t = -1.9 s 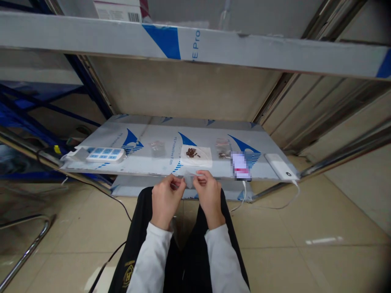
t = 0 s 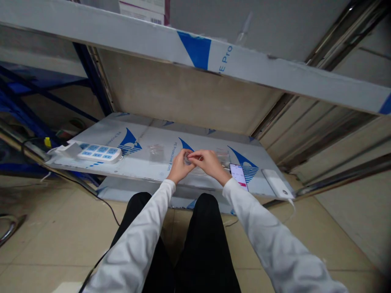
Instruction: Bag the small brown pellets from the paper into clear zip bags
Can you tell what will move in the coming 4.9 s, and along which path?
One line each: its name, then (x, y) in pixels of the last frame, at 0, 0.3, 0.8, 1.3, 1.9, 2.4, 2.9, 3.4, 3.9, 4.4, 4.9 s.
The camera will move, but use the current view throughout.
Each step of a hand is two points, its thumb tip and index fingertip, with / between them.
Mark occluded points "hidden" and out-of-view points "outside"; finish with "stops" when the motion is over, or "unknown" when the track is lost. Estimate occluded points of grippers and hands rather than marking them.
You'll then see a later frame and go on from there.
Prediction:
small clear zip bag: (188, 160) (187, 158) (181, 165) (188, 157) (176, 146) (178, 146) (193, 156) (193, 167) (180, 169) (181, 172) (189, 172)
left hand: (195, 162)/(192, 154) (192, 161)/(190, 154) (184, 168)/(184, 159) (192, 159)/(191, 151) (185, 146)/(183, 140) (184, 143)/(183, 139) (198, 159)/(197, 151) (194, 156)/(193, 156) (179, 161)/(177, 162) (178, 169)/(178, 169) (188, 169)/(187, 169)
right hand: (190, 159)/(187, 159) (200, 153)/(195, 151) (197, 162)/(195, 162) (190, 150)/(187, 152) (195, 163)/(191, 162) (197, 158)/(194, 159) (191, 152)/(190, 153) (198, 157)/(196, 159) (197, 165)/(196, 161) (197, 159)/(196, 160) (195, 170)/(194, 170)

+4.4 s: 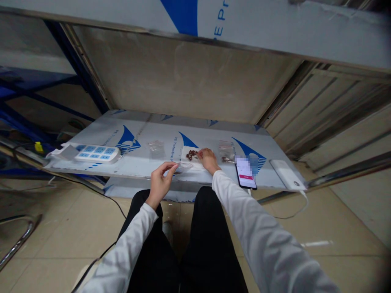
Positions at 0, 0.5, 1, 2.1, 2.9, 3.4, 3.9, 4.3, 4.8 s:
small clear zip bag: (181, 171) (190, 170) (192, 174) (194, 182) (193, 186) (195, 187) (197, 190) (200, 188) (220, 167)
left hand: (178, 168)/(178, 167) (188, 167)/(188, 167) (190, 170)/(190, 169) (192, 177)/(192, 176) (190, 179)/(190, 178) (192, 180)/(191, 181) (198, 184)/(197, 187) (194, 179)/(199, 186) (177, 161)/(180, 165)
right hand: (199, 155)/(198, 156) (196, 168)/(195, 168) (196, 174)/(192, 173) (197, 176)/(197, 177) (197, 180)/(197, 178) (199, 181)/(200, 181) (201, 185)/(200, 185) (205, 183)/(202, 184) (224, 156)/(228, 153)

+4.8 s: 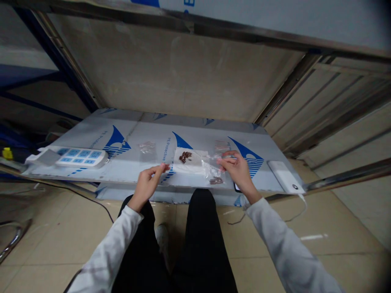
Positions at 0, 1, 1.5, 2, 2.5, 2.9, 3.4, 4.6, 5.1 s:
small clear zip bag: (213, 171) (222, 154) stops
small clear zip bag: hidden (133, 155) (123, 174) (150, 182) (164, 193) (168, 193) (172, 200) (162, 190) (165, 187)
left hand: (165, 166)/(170, 170) (140, 162)/(132, 157) (126, 173)/(117, 171) (143, 183)/(140, 181) (164, 192)/(168, 192) (168, 193)/(169, 195) (177, 203)/(175, 206) (175, 195)/(166, 184) (173, 187)/(170, 180)
right hand: (217, 159)/(222, 155) (213, 167)/(212, 160) (157, 178)/(156, 181) (156, 183)/(155, 180) (164, 194)/(159, 192) (169, 195)/(175, 188) (179, 198)/(173, 191) (181, 166)/(181, 164) (180, 164)/(180, 162)

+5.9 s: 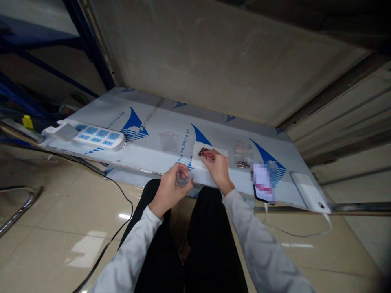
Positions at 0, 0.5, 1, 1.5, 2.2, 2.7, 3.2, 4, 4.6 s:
small clear zip bag: (183, 178) (188, 183) (179, 177) (184, 177) (219, 195) (215, 196) (209, 208) (212, 210) (248, 154)
left hand: (190, 179)/(189, 171) (197, 183)/(195, 176) (184, 177)/(183, 170) (189, 180)/(189, 171) (230, 206)/(225, 183) (216, 192)/(213, 190) (209, 201)/(207, 200) (209, 200)/(215, 206) (179, 160)/(175, 156)
right hand: (203, 158)/(203, 156) (188, 180)/(186, 177) (200, 153)/(201, 153) (203, 158)/(201, 156) (228, 202)/(225, 202) (224, 196)/(220, 191) (219, 204)/(216, 202) (226, 207)/(217, 203) (256, 150)/(258, 148)

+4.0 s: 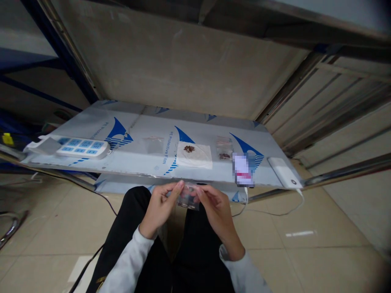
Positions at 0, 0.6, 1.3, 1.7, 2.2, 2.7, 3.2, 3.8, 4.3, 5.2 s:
small clear zip bag: (189, 196) (224, 146) (223, 151) stops
small clear zip bag: hidden hidden (154, 143) (151, 145) (171, 172) (175, 173) (182, 175) (181, 173) (185, 185) (168, 174)
left hand: (183, 186)/(191, 192) (161, 160)/(158, 157) (159, 146)/(149, 147) (151, 154)/(151, 152) (166, 169)/(163, 166) (173, 163)/(173, 166) (177, 173)/(177, 178) (172, 164)/(173, 168) (191, 198)/(191, 172) (177, 173)/(173, 169)
right hand: (198, 189)/(191, 188) (230, 141)/(233, 140) (205, 181)/(204, 175) (197, 180)/(195, 176) (178, 164)/(177, 163) (179, 172)/(175, 168) (188, 172)/(183, 170) (186, 175)/(184, 170) (179, 191)/(180, 185) (193, 151)/(190, 150)

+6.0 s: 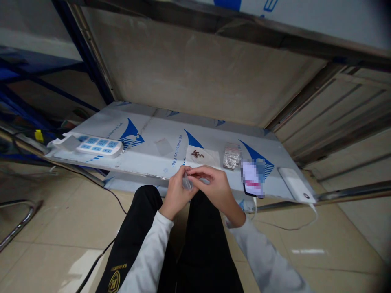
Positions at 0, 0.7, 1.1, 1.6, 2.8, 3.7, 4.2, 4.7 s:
small clear zip bag: (186, 182) (189, 186) (185, 181) (178, 177) (172, 193) (200, 188) (195, 189) (192, 189)
left hand: (198, 181)/(195, 174) (198, 187)/(196, 178) (196, 179)/(189, 173) (191, 176)/(184, 169) (185, 196)/(185, 190) (208, 188)/(204, 179) (208, 190)/(199, 180) (207, 191)/(193, 178)
right hand: (191, 179)/(188, 174) (189, 187)/(188, 183) (205, 157)/(203, 153) (200, 155)/(198, 155) (202, 154)/(200, 153) (199, 185)/(195, 187) (200, 188)/(192, 186) (194, 197)/(189, 192)

